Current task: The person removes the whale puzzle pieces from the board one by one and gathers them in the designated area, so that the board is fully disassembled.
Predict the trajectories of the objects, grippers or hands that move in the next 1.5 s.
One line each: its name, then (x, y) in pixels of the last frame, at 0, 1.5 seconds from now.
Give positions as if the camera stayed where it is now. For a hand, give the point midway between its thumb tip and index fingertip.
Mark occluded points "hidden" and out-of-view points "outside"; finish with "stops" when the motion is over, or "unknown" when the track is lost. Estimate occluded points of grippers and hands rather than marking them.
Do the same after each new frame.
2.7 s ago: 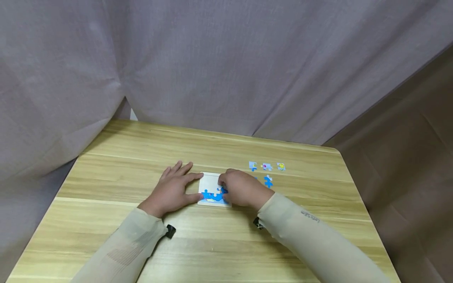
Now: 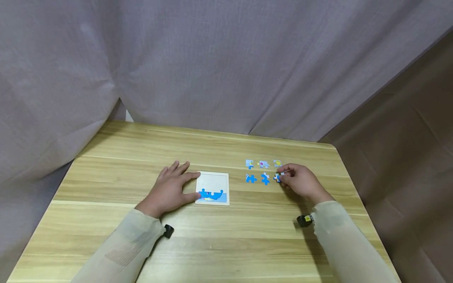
right hand: (286, 175) (273, 174)

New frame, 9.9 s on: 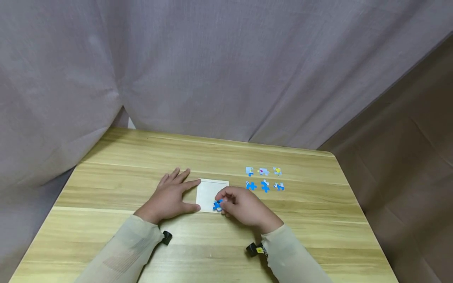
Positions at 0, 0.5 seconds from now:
whale belly edge puzzle piece: (219, 206) (248, 198)
right hand: (227, 202) (257, 194)

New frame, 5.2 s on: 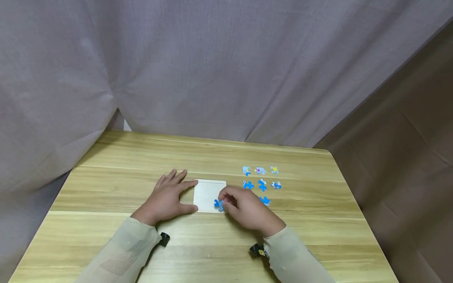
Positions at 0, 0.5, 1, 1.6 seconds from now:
light blue corner puzzle piece: (219, 205) (252, 195) (277, 193) (280, 198)
right hand: (229, 202) (262, 192) (288, 191) (290, 195)

